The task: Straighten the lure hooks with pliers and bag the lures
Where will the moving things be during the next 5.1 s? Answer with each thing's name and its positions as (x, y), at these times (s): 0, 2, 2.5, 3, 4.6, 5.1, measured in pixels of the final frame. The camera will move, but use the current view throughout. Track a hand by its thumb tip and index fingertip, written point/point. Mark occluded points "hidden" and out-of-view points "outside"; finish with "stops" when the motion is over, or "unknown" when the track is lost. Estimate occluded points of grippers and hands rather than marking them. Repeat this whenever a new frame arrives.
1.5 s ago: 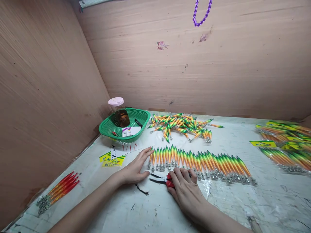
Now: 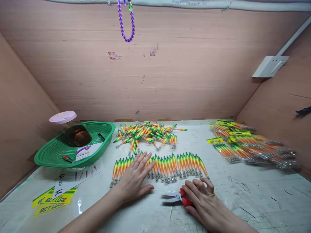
red-handled pliers: (181, 197) hidden hidden (233, 224) hidden outside
green-orange squid lure: hidden hidden hidden (143, 203) outside outside
left hand: (151, 183)/(156, 162) (127, 136)/(125, 134) (126, 127)/(124, 125) (148, 192)/(148, 182) (147, 224)/(151, 209) outside/(153, 220)

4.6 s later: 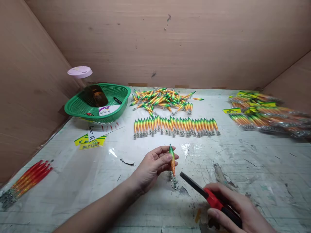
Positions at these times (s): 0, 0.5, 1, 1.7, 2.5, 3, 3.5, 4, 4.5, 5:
red-handled pliers: hidden (209, 201) (206, 197) (206, 196) (210, 184) (213, 177) (220, 197) (212, 205) (206, 198) (202, 195)
green-orange squid lure: (173, 164) (174, 169) (173, 167) (173, 167) (135, 153) stops
green-orange squid lure: hidden hidden hidden hidden (171, 161) (170, 158) (178, 166) (176, 173) (174, 170) (171, 168)
left hand: (176, 155)/(175, 150) (181, 163)/(176, 156) (180, 162)/(175, 155) (180, 162)/(175, 156) (135, 148)/(134, 142) (175, 160)/(171, 149) (189, 162)/(175, 155) (192, 171)/(179, 160) (185, 167)/(177, 161) (182, 164)/(174, 159)

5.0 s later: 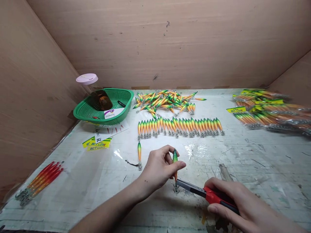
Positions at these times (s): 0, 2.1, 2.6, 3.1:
red-handled pliers: (208, 195) hidden hidden (214, 178)
green-orange squid lure: (175, 168) (147, 152) stops
green-orange squid lure: hidden hidden (182, 151) (184, 158)
left hand: (186, 163)/(178, 159) (152, 110)/(151, 109) (181, 157)/(183, 156) (182, 164)/(187, 157)

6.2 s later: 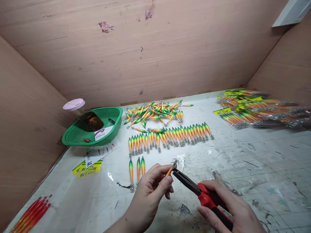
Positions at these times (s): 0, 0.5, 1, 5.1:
red-handled pliers: hidden (203, 196) (207, 203) hidden
green-orange squid lure: (168, 175) (168, 175) (172, 178) (146, 166)
pair of green-orange lures: (158, 131) (158, 131) (158, 131) (160, 175)
left hand: (175, 176)/(178, 169) (170, 179)/(178, 168) (173, 183)/(185, 177) (167, 178)/(167, 188)

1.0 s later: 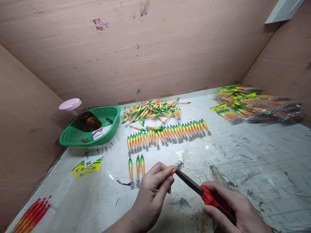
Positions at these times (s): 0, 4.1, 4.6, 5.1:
red-handled pliers: (205, 195) hidden hidden (198, 185)
green-orange squid lure: (171, 173) (145, 162) stops
pair of green-orange lures: (155, 128) (158, 170) stops
left hand: (172, 177)/(183, 171) (166, 172)/(167, 183) (166, 172)/(164, 185) (167, 173)/(164, 186)

